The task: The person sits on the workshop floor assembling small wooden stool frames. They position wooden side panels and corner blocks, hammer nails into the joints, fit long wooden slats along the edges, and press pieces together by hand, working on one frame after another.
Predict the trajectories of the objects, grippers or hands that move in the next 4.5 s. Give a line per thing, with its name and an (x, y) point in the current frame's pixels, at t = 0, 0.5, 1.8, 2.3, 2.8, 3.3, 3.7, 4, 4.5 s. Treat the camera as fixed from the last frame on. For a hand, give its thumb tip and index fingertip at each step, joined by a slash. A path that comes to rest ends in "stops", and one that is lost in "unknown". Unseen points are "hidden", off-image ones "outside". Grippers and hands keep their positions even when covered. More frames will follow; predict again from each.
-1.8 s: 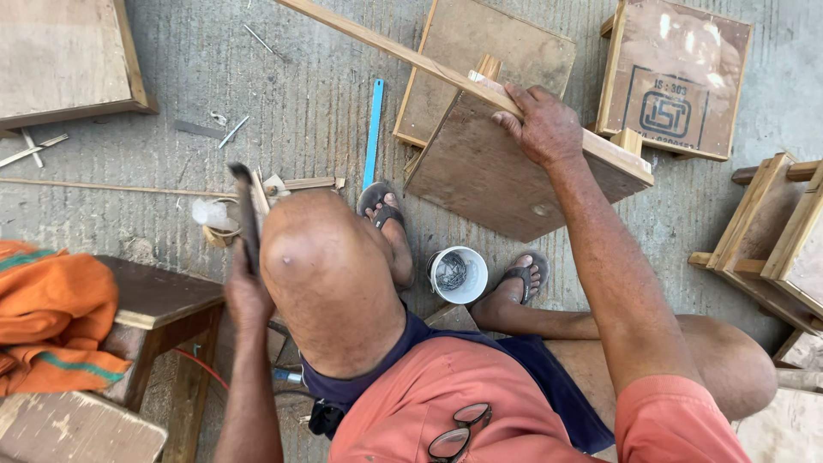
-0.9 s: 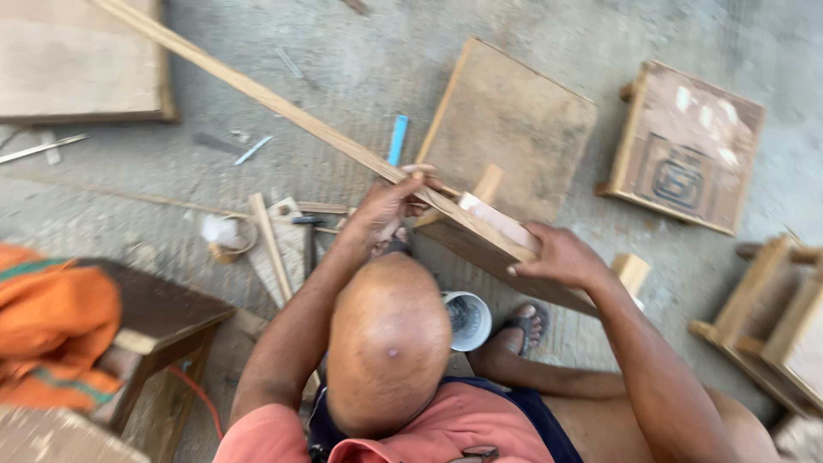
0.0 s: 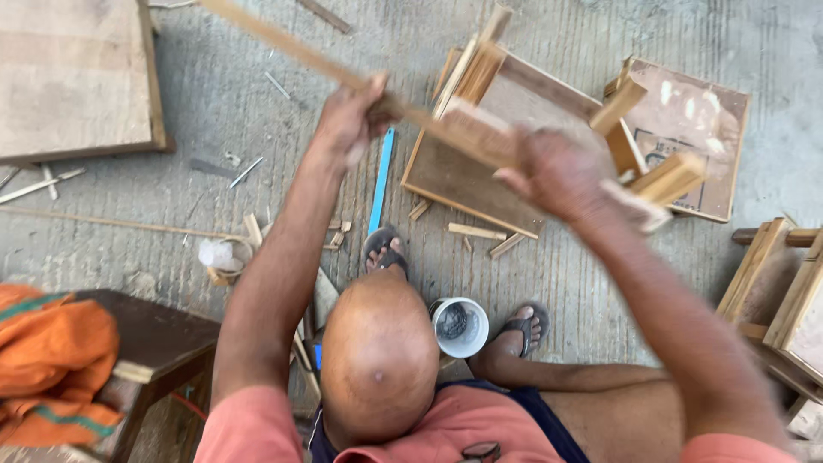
wooden stool frame with four legs: (559, 148) (494, 139) (480, 149) (501, 144) (495, 154) (492, 150) (491, 150) (489, 156) (486, 157)
long wooden slat: (347, 80) (287, 151) (335, 167) (327, 165) (327, 166) (318, 154) (312, 148) (313, 148) (306, 144)
blue hacksaw blade: (381, 180) (381, 180) (388, 181) (348, 233) (337, 271) (380, 186) (382, 176) stops
left hand: (379, 82)/(383, 94) (362, 163)/(362, 159) (377, 230)/(366, 227) (347, 289)/(345, 281) (350, 330)/(341, 320) (373, 212)/(369, 208) (370, 202)/(364, 200) (372, 196)/(366, 193) (372, 190)/(364, 188)
right hand: (497, 178)/(524, 134) (442, 215)/(444, 191) (414, 199)/(423, 166) (409, 197)/(422, 165) (408, 197)/(420, 173) (404, 189)/(417, 165) stops

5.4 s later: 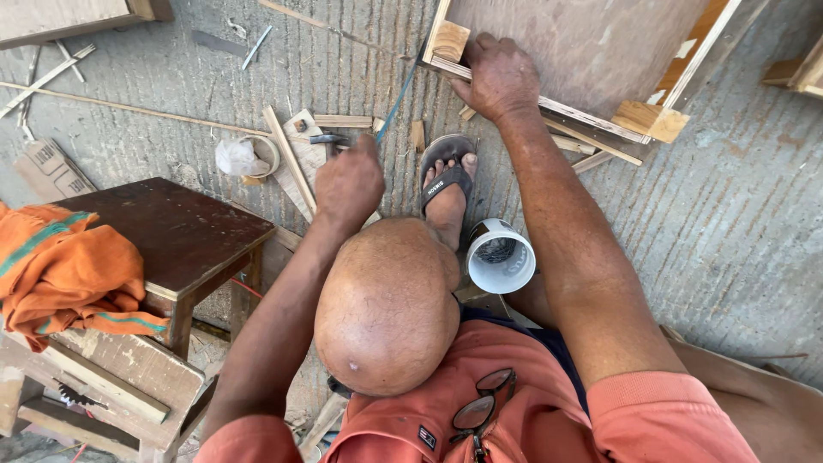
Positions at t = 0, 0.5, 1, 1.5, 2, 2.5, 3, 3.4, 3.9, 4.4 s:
long wooden slat: (334, 30) (346, 35) (359, 30) (384, 27) (367, 21) (362, 18) (353, 15) (361, 21) (342, 8) (268, 21)
blue hacksaw blade: (397, 103) (410, 81) (405, 86) (410, 74) (413, 66) (416, 58) (405, 87) (396, 110) (393, 121) (397, 160)
left hand: (369, 147)/(367, 148) (396, 115)/(392, 110) (385, 124)/(383, 124) (395, 100)/(391, 99) (421, 58)/(417, 50) (415, 78)/(412, 73) (410, 88)/(406, 81) (371, 161)/(369, 164) (364, 181)/(368, 180) (373, 207)/(372, 211)
right hand: (444, 79)/(467, 41) (440, 77)/(467, 41) (441, 72)/(464, 31) (439, 63)/(468, 25) (442, 63)/(473, 30) (449, 69)/(475, 34) (451, 68)/(476, 38) (450, 72)/(476, 38) (450, 68)/(478, 36) (446, 74)/(468, 33)

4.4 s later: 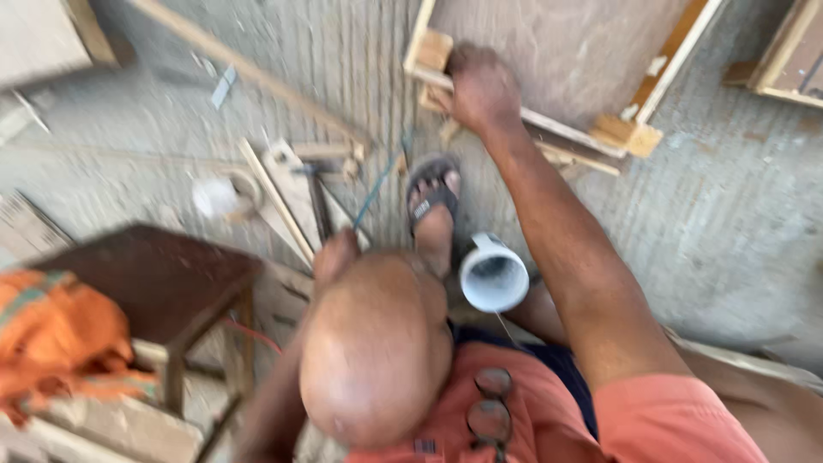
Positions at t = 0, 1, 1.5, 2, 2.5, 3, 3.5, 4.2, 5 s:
wooden stool frame with four legs: (559, 54) (579, 4) (547, 35) (529, 32) (547, 10) (612, 3) outside (690, 167) outside
blue hacksaw blade: (381, 180) (377, 204) stops
left hand: (361, 229)/(360, 233) (417, 75)/(407, 48) (407, 87)/(406, 69) (408, 83)/(382, 63) (418, 68)/(391, 45) (472, 147)/(464, 118) (486, 148)/(476, 114) (489, 109)/(505, 112) (440, 96)/(430, 69)
right hand: (423, 95)/(442, 54) (433, 84)/(458, 51) (427, 92)/(449, 62) (493, 190)/(502, 182) (577, 133)/(644, 102) (691, 129)/(722, 102) (708, 130)/(747, 94) (800, 336)/outside outside

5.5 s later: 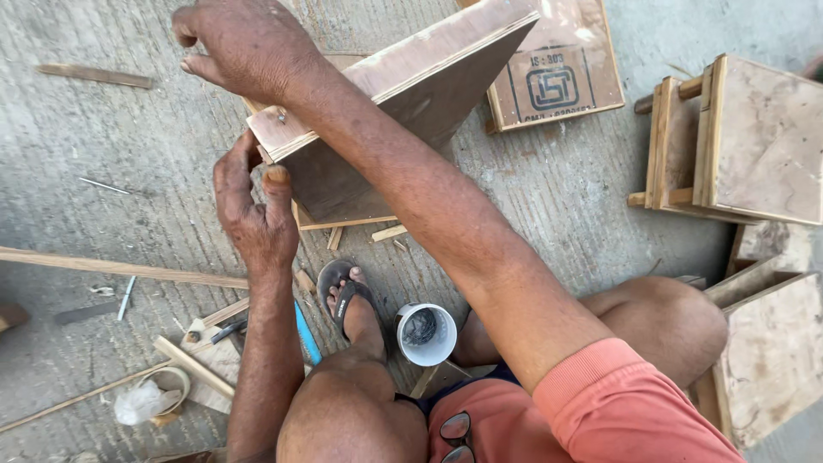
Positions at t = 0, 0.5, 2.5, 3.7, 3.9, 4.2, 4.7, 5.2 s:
wooden stool frame with four legs: (392, 96) (403, 112) hidden (431, 146) (427, 141) (425, 146) (418, 143) (415, 153)
long wooden slat: (122, 268) (122, 268) (122, 268) (121, 165) (119, 174) (139, 156) (159, 139) (181, 201)
left hand: (288, 173)/(250, 130) (310, 164)/(252, 121) (173, 269)/(166, 276) (309, 118)/(299, 115) (335, 114)/(324, 110) (361, 114)/(347, 110) (370, 112)/(356, 112) (360, 166)/(365, 167)

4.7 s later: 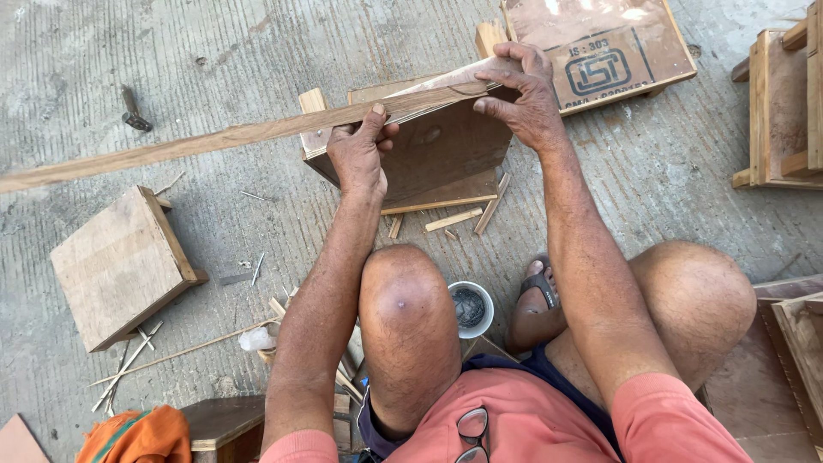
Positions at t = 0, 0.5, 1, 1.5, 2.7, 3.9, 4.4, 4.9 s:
wooden stool frame with four legs: (422, 129) (419, 136) (415, 141) (414, 135) (416, 146) (409, 147) stops
long wooden slat: (244, 134) (253, 168) (252, 167) (277, 163) (303, 152) stops
left hand: (378, 108)/(373, 111) (372, 147)/(379, 150) (297, 171)/(286, 148) (301, 173)/(295, 150) (270, 183)/(265, 157) (259, 188)/(254, 164) stops
right hand: (471, 113)/(476, 77) (492, 103)/(495, 79) (503, 94)/(506, 71) (510, 75)/(513, 50) (469, 101)/(500, 94) (462, 109)/(496, 106) (466, 110)/(495, 107) (469, 111)/(499, 106)

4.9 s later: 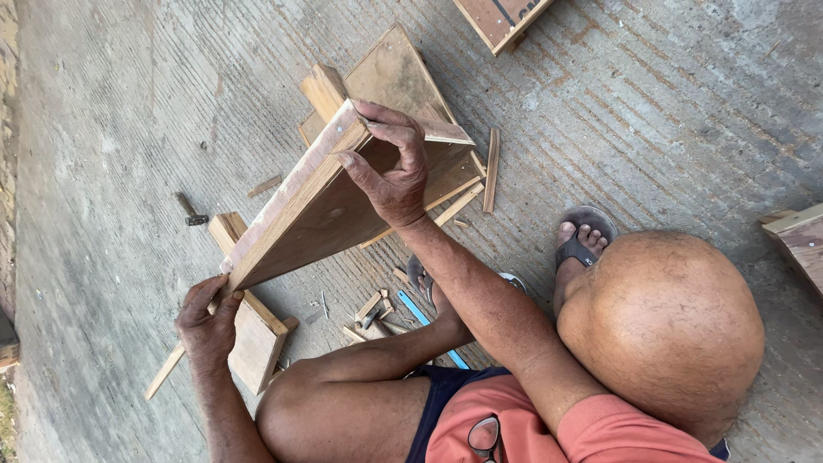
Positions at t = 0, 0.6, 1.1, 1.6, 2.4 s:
left hand: (243, 292)/(227, 277) (243, 292)/(226, 277) (249, 284)/(234, 270) (264, 273)/(246, 257) (263, 271)/(245, 256)
right hand: (340, 158)/(369, 132) (341, 158)/(370, 131) (365, 137)/(391, 112) (390, 116)/(418, 88) (404, 92)/(432, 66)

